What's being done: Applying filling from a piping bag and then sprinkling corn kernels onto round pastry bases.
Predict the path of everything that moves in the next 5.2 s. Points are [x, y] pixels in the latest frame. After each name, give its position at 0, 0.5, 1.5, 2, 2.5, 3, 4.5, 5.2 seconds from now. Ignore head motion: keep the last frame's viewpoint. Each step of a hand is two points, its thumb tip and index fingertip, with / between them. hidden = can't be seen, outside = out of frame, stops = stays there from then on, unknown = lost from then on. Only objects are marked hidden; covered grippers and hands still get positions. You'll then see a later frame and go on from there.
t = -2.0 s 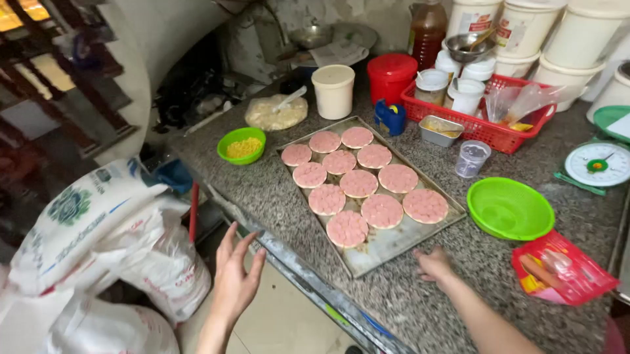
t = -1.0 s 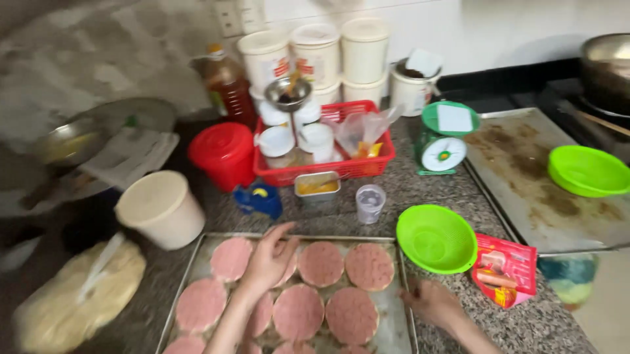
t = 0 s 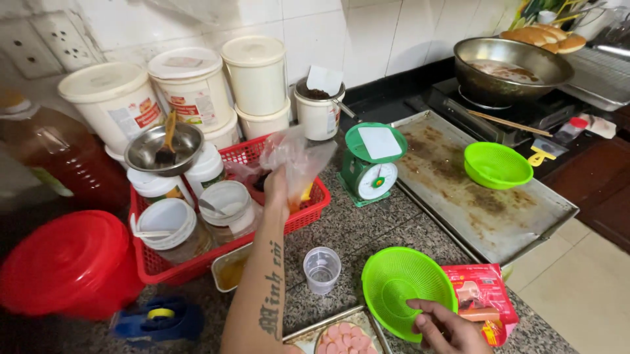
clear piping bag of yellow filling: [293, 169] [314, 123] outside outside outside outside outside outside
left hand: [281, 167]/[292, 167] [286, 125]/[304, 108] [581, 345]/outside outside outside outside outside outside
right hand: [421, 323]/[412, 309] [400, 261]/[398, 228] [559, 327]/[525, 301] [589, 258]/outside outside outside outside outside

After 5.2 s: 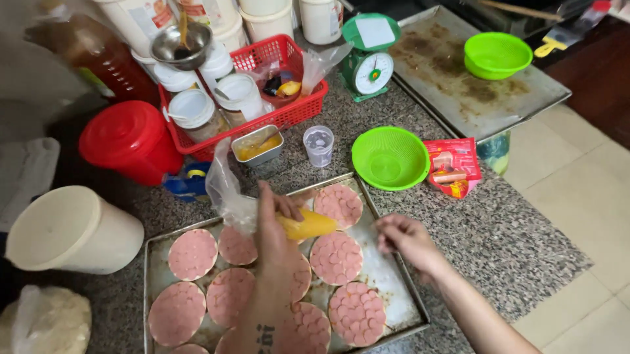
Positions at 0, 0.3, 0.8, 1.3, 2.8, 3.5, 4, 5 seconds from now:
clear piping bag of yellow filling: [271, 216] [287, 187] [326, 182] [332, 184] [255, 194] [260, 221] [269, 244] [222, 237]
left hand: [255, 185]/[280, 217] [288, 166]/[307, 194] [336, 181]/[343, 188] [332, 182]/[335, 182] [260, 177]/[275, 195] [269, 225]/[267, 223] [262, 232]/[263, 232] [237, 238]/[247, 236]
right hand: [382, 228]/[375, 228] [402, 217]/[403, 218] [403, 218]/[403, 219] [405, 219]/[406, 222] [413, 220]/[414, 228] [366, 221]/[364, 228] [353, 227]/[351, 234] [316, 234]/[314, 242]

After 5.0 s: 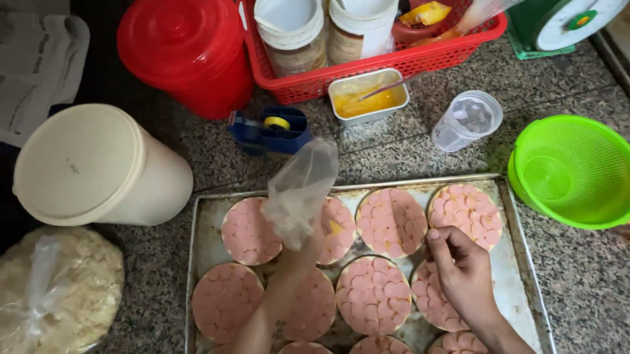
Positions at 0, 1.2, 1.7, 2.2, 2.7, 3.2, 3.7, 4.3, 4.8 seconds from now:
clear piping bag of yellow filling: [303, 204] [233, 210] [220, 201] [244, 218] [198, 226] [86, 297] [191, 268] [137, 297] [139, 298]
left hand: [323, 212]/[334, 209] [254, 195]/[263, 212] [240, 199]/[260, 204] [244, 259]/[254, 265] [232, 256]/[237, 259] [76, 263]/[131, 280] [212, 268]/[242, 266] [164, 282]/[149, 262] [157, 287]/[180, 295]
right hand: [433, 238]/[424, 246] [402, 243]/[395, 252] [381, 232]/[375, 241] [367, 229]/[362, 242] [364, 231]/[359, 239] [357, 240]/[352, 249] [347, 258]/[344, 268] [332, 268]/[329, 277] [330, 274]/[328, 285]

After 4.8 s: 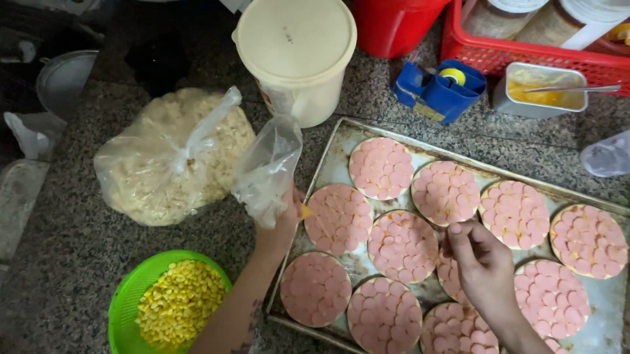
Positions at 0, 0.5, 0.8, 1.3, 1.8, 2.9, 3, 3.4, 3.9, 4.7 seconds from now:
clear piping bag of yellow filling: [271, 184] [254, 268] [301, 271] [277, 273] [247, 276] [329, 256] [320, 256] [309, 266] [313, 287] [388, 225]
left hand: [289, 182]/[300, 198] [259, 242]/[296, 257] [278, 243]/[296, 260] [271, 270]/[267, 262] [271, 274]/[263, 257] [373, 278]/[364, 268] [364, 265]/[353, 248] [336, 256]/[342, 283] [340, 284]/[349, 297] [395, 207]/[401, 222]
right hand: [455, 231]/[444, 241] [459, 233]/[447, 241] [449, 249]/[440, 260] [442, 259]/[434, 271] [429, 263]/[422, 271] [519, 299]/[503, 312] [512, 298]/[498, 312] [501, 296]/[489, 311] [489, 290]/[476, 304] [537, 287]/[520, 295]

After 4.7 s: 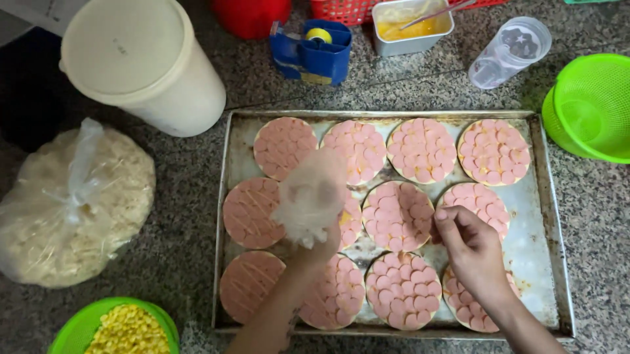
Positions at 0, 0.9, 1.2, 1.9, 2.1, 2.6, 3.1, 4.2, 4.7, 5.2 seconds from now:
clear piping bag of yellow filling: [312, 204] [292, 241] [258, 202] [364, 192] [403, 185] [402, 210] [361, 210] [469, 196] [432, 223] [427, 207]
left hand: [313, 185]/[323, 197] [289, 197]/[295, 210] [284, 189]/[290, 213] [376, 173]/[395, 189] [428, 174]/[426, 163] [398, 165]/[401, 168] [365, 169]/[374, 183] [480, 177]/[483, 191] [425, 178]/[418, 178] [451, 260]/[439, 273]
right hand: [440, 217]/[431, 229] [426, 215]/[418, 226] [431, 215]/[422, 225] [497, 206]/[482, 217] [509, 211]/[495, 223] [509, 215]/[494, 226] [499, 213]/[488, 224] [576, 226]/[558, 232] [570, 227]/[555, 234] [565, 228]/[549, 232]

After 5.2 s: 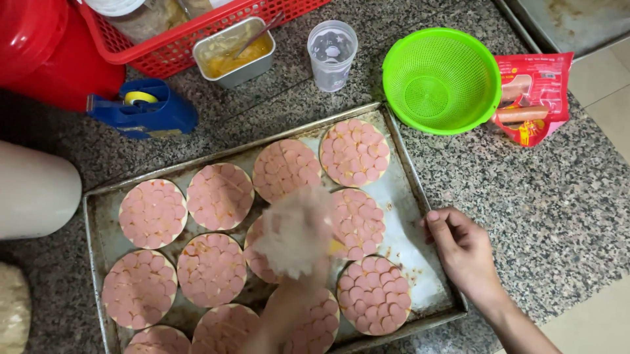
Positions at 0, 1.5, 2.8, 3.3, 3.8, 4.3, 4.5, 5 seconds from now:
clear piping bag of yellow filling: [298, 234] [329, 277] [221, 330] [259, 285] [227, 289] [233, 303] [239, 288] [92, 340]
left hand: [324, 287]/[324, 299] [299, 292]/[308, 265] [233, 301]/[272, 319] [256, 279]/[260, 277] [246, 273]/[251, 277] [255, 300]/[245, 285] [257, 303]/[243, 282] [20, 322]/[61, 329]
right hand: [430, 219]/[421, 226] [454, 261]/[442, 274] [418, 268]/[410, 276] [384, 274]/[377, 286] [368, 272]/[361, 286] [347, 273]/[342, 287] [342, 273]/[335, 287] [284, 285]/[274, 275]

